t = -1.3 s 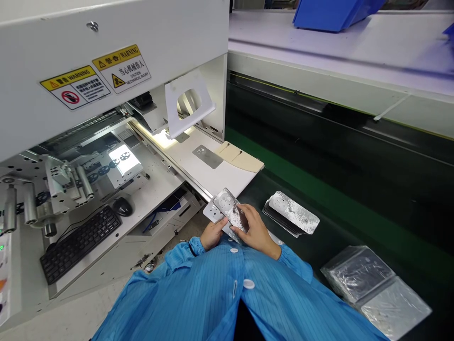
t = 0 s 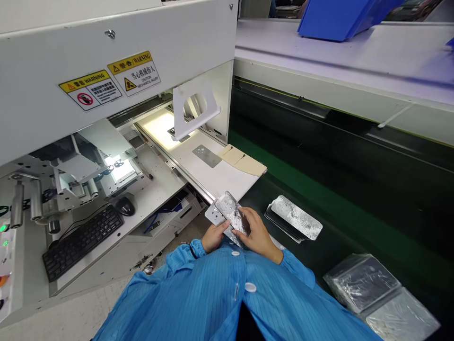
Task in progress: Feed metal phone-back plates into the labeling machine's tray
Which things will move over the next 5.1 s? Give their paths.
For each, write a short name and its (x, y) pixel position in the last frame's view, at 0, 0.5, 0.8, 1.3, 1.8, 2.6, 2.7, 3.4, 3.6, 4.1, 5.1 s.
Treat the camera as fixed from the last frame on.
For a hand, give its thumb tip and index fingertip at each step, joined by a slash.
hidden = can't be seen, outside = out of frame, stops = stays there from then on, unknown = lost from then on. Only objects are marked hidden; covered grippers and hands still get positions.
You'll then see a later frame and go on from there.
silver metal phone-back plate: (233, 213) (232, 213) (232, 213) (232, 212) (236, 207) (231, 181) (230, 180) (224, 173) (225, 171) (222, 168) (219, 164)
silver metal phone-back plate: (219, 219) (219, 219) (219, 218) (219, 218) (223, 221) (220, 222) (219, 222) (215, 220) (214, 220) (214, 219) (232, 199)
left hand: (228, 220)/(231, 215) (228, 220)/(232, 215) (228, 220)/(231, 214) (228, 220)/(231, 213) (226, 218)/(229, 213) (220, 219)/(225, 213) (219, 218)/(224, 213) (215, 217)/(219, 209) (214, 216)/(218, 209) (213, 216)/(217, 208) (218, 198)/(222, 185)
right hand: (234, 229)/(238, 208) (234, 228)/(237, 207) (234, 229)/(238, 207) (234, 228)/(238, 208) (237, 222)/(241, 204) (230, 195)/(232, 183) (225, 199)/(228, 186) (215, 190)/(222, 179) (215, 188)/(223, 177) (215, 187)/(223, 176) (237, 217)/(240, 202)

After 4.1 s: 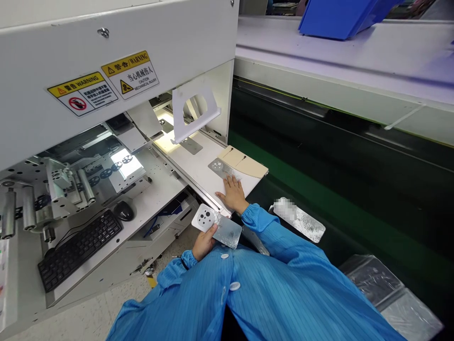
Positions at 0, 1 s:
silver metal phone-back plate: (216, 225) (235, 204)
left hand: (216, 223)/(219, 213) (221, 203)/(224, 189)
right hand: (216, 191)/(224, 179) (240, 223)/(243, 207)

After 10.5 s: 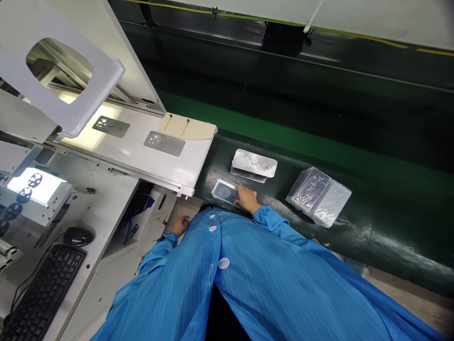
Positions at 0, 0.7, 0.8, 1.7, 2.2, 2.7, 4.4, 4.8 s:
stack of metal phone-back plates: (227, 192) (213, 213) (217, 202) (204, 215) (206, 195) (211, 193) (306, 221) (305, 221)
clear plastic sleeve: (227, 192) (214, 211) (218, 198) (205, 210) (199, 193) (211, 168) hidden (308, 252)
left hand: (194, 219)/(202, 218) (217, 229)/(228, 217) (210, 229)/(231, 206) (186, 239)/(231, 196) (191, 236)/(225, 203) (200, 225)/(228, 205) (309, 241)/(305, 229) (308, 241)/(304, 228)
right hand: (236, 202)/(237, 191) (218, 199)/(218, 195) (220, 192)/(214, 170) (218, 198)/(208, 206) (198, 181)/(201, 184) (210, 174)/(209, 165) unknown

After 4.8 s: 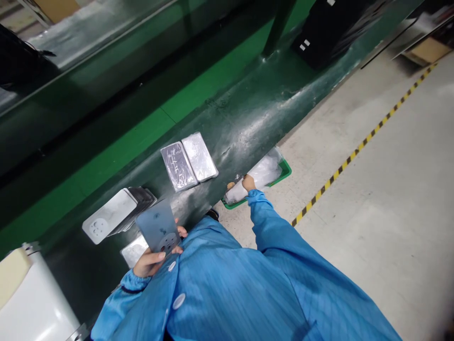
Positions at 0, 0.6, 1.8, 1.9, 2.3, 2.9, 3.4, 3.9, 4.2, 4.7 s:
stack of metal phone-back plates: (159, 229) (108, 267) outside outside outside outside outside outside outside outside
left hand: (166, 251)/(178, 222) (111, 303)/(133, 258) outside outside outside outside outside outside outside outside
right hand: (240, 174)/(243, 171) (108, 253)/(87, 235) outside outside outside unknown

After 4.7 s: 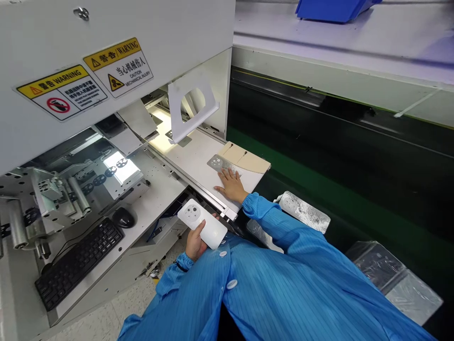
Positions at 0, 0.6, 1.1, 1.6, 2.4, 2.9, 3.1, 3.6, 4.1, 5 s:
stack of metal phone-back plates: (202, 224) (207, 219) (223, 219) (235, 224) (235, 229) stops
silver metal phone-back plate: hidden hidden (228, 212) (244, 214) (249, 214) stops
left hand: (206, 218)/(208, 210) (209, 220)/(212, 207) (229, 217)/(225, 205) (243, 220)/(240, 210) (244, 227)/(240, 213) stops
right hand: (214, 184)/(219, 173) (224, 198)/(223, 193) (237, 222)/(238, 214) (254, 223)/(254, 210) (252, 233)/(253, 214) (251, 233)/(253, 214) (251, 233)/(252, 214) (251, 233)/(252, 215) (250, 233)/(251, 214) (250, 229)/(251, 211)

